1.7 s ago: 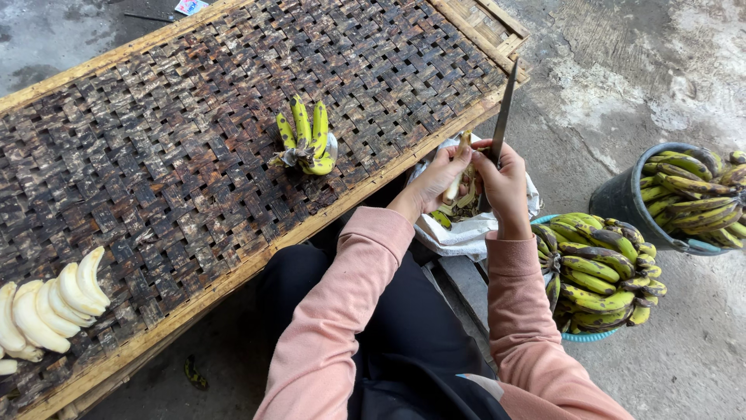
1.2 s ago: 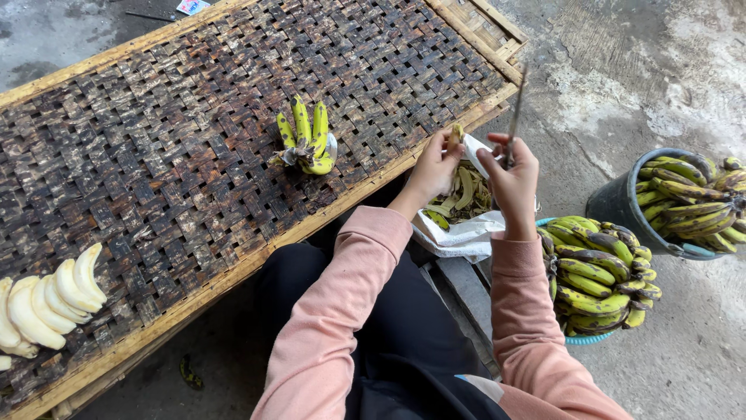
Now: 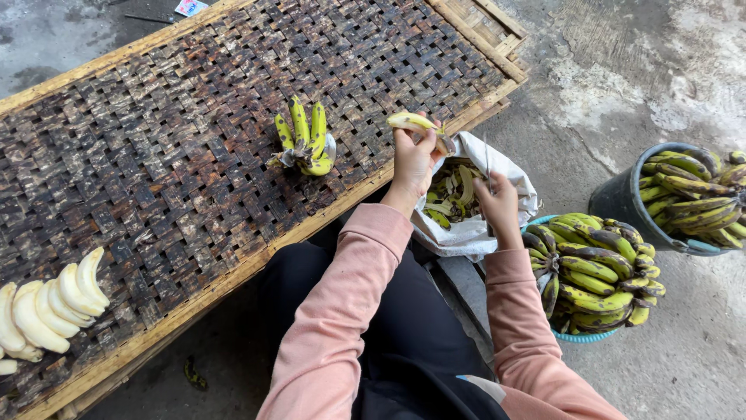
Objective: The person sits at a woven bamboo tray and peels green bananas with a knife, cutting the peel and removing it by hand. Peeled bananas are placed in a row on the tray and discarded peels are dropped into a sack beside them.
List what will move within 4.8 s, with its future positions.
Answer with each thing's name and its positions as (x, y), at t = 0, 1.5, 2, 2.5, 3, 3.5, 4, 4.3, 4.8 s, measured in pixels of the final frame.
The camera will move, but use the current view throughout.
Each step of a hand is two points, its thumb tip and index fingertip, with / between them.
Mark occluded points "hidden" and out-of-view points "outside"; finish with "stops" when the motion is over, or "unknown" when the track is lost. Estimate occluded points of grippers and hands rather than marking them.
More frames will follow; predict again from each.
kitchen knife: (476, 167) (465, 131) (491, 124) (500, 108) (493, 163) (422, 170) (395, 171) (390, 172) (392, 164)
banana: (417, 125) (443, 142) (438, 157) (448, 138) (411, 131) (386, 134) (383, 137) (380, 138) (387, 146)
left hand: (433, 126)/(420, 110) (449, 154)/(442, 120) (448, 152)/(456, 144) (459, 149)/(455, 136) (384, 119)/(399, 112) (362, 109)/(377, 100) (362, 103)/(375, 91) (348, 115)/(368, 101) (354, 115)/(372, 112)
right hand: (474, 178)/(479, 171) (452, 163)/(450, 158) (489, 146)/(499, 132) (474, 122)/(475, 126) (478, 178)/(486, 171) (426, 185)/(426, 152) (412, 192)/(405, 161) (412, 194)/(404, 162) (413, 187)/(407, 156)

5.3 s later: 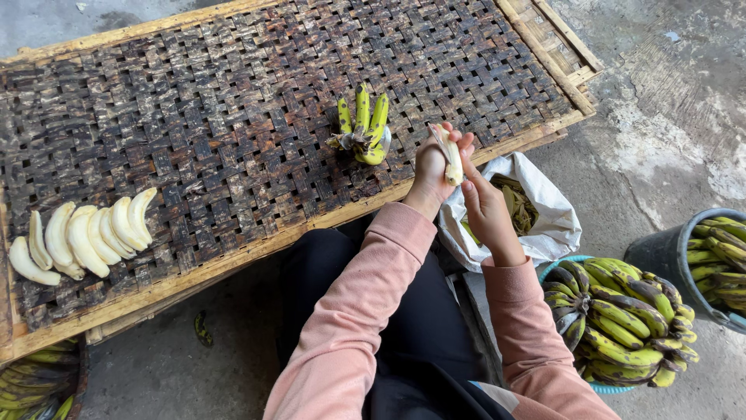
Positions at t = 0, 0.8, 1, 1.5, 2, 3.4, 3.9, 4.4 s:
kitchen knife: (449, 152) (399, 100) (366, 73) (394, 105) (514, 101) (513, 169) (539, 177) (535, 167)
banana: (449, 154) (385, 136) (295, 151) outside (28, 235) stops
banana: hidden hidden hidden hidden hidden (493, 157) (496, 158) (513, 121)
left hand: (438, 127)/(448, 130) (406, 100)/(414, 93) (324, 97)/(329, 110) (39, 212)/(16, 196) (364, 92)/(342, 89) (491, 168)/(505, 155) (499, 172)/(511, 156) (510, 127)/(520, 111)
right hand: (463, 181)/(462, 154) (430, 131)/(419, 86) (392, 111)/(387, 59) (413, 131)/(419, 88) (496, 133)/(505, 117) (514, 200)/(535, 168) (548, 188)/(523, 192) (551, 159)/(518, 166)

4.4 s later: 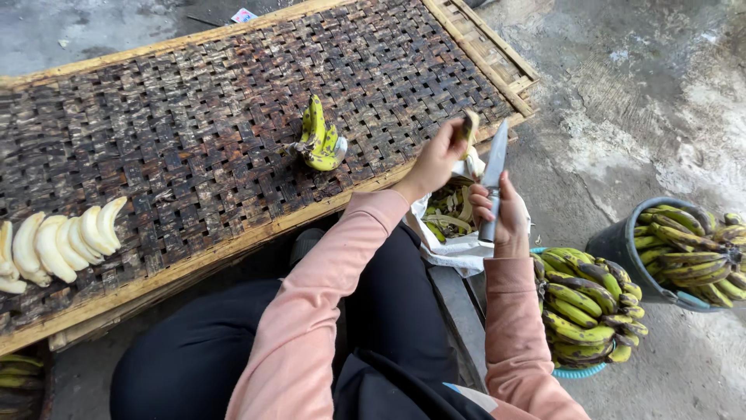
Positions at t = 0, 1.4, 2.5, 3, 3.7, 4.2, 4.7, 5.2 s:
kitchen knife: (493, 175) (517, 97) (506, 75) (485, 75) (487, 143) (461, 179) (462, 218) (514, 200)
banana: (469, 134) (439, 137) (461, 128) (443, 121) (408, 150) (403, 181) (411, 202) (440, 220)
left hand: (466, 139)/(473, 125) (433, 130)/(447, 130) (450, 97)/(481, 107) (431, 73)/(440, 79) (392, 122)/(391, 124) (387, 167)/(389, 167) (406, 199)/(406, 191) (438, 219)/(450, 210)
right hand: (506, 166)/(477, 174) (501, 128)/(507, 128) (482, 92)/(479, 92) (457, 83)/(454, 81) (465, 163)/(467, 161) (462, 211)/(465, 208) (440, 221)/(454, 201) (500, 202)/(502, 202)

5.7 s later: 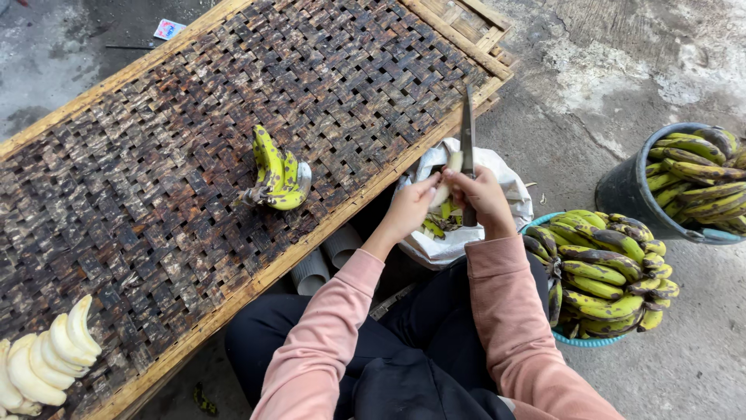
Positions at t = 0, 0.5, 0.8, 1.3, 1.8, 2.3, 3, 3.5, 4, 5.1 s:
kitchen knife: (467, 152) (510, 135) (468, 154) (379, 205) (358, 222) (360, 208) (368, 172) (417, 125) (443, 132) (439, 158)
banana: (446, 181) (477, 169) (437, 175) (341, 171) (345, 184) (350, 191) (383, 201) (306, 178) outside outside
left hand: (434, 191)/(439, 174) (429, 194)/(434, 187) (418, 162)/(438, 164) (311, 142)/(325, 128) (316, 154)/(334, 148) (320, 158)/(337, 152) (359, 168)/(378, 152) (321, 139)/(319, 140) outside (245, 130)/(235, 137)
right hand: (448, 171)/(446, 173) (478, 161)/(483, 160) (436, 178)/(450, 164) (397, 218)/(391, 179) (383, 240)/(370, 202) (385, 229)/(372, 194) (389, 199)/(376, 172) (431, 162)/(442, 124) (458, 164)/(470, 132) (444, 183)/(458, 155)

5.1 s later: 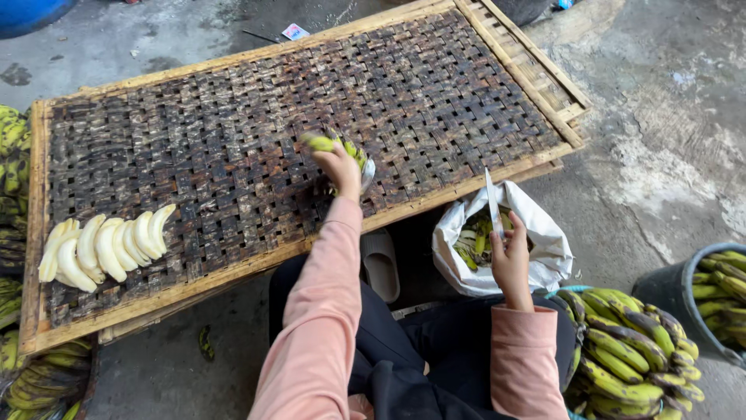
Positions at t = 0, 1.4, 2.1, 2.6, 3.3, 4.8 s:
kitchen knife: (494, 210) (508, 247) (498, 231) (518, 216) (543, 235) (505, 218)
banana: (322, 145) (461, 200) (469, 240) (472, 252) (433, 199) (457, 216)
left hand: (335, 132)/(324, 135) (455, 201)/(461, 186) (468, 231)/(476, 225) (484, 243)/(483, 237) (424, 192)/(425, 179) (472, 233)/(456, 212)
right hand: (492, 234)/(513, 213) (520, 242)/(501, 249) (497, 247)/(503, 239) (492, 236)/(491, 233) (514, 242)/(517, 231) (479, 245)/(480, 242)

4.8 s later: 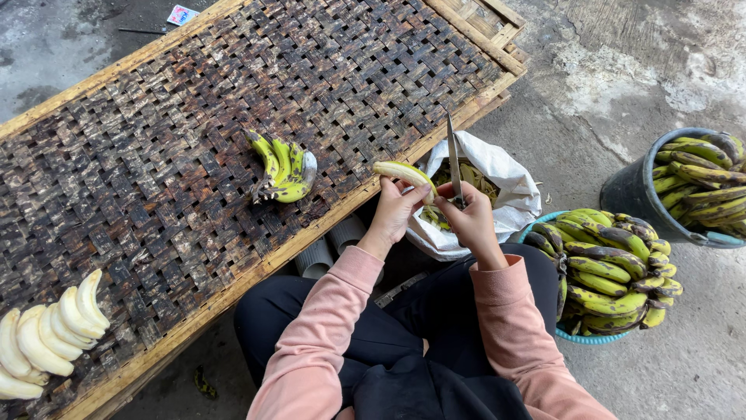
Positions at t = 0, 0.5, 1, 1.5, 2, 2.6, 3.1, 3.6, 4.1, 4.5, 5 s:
kitchen knife: (453, 163) (562, 149) (423, 169) (373, 215) (380, 204) (383, 177) (410, 164) (481, 145) (453, 139) (459, 157) (431, 135)
banana: (407, 175) (418, 174) (361, 175) (366, 178) (380, 189) (401, 201) (394, 184) (46, 291) hidden hidden hidden
small bunch of green bananas: (281, 170) (281, 170) (281, 170) (281, 170) (281, 170) (281, 170) (281, 170) (281, 170) (281, 170) (275, 152) (279, 161)
left hand: (426, 188)/(406, 170) (406, 182)/(408, 162) (325, 148)/(343, 137) (327, 151)/(351, 144) (344, 157)/(364, 154) (377, 167)/(394, 164) (407, 161)/(408, 156) (28, 259)/(28, 253) (301, 166)/(293, 149) (304, 155)/(290, 140) (386, 151)/(407, 151)
right hand: (435, 199)/(436, 195) (525, 169)/(525, 169) (435, 197)/(433, 169) (396, 237)/(388, 201) (403, 226)/(394, 192) (411, 210)/(401, 178) (420, 186)/(428, 144) (486, 174)/(506, 148) (463, 169)/(482, 137) (468, 183)/(483, 155) (442, 162)/(448, 128)

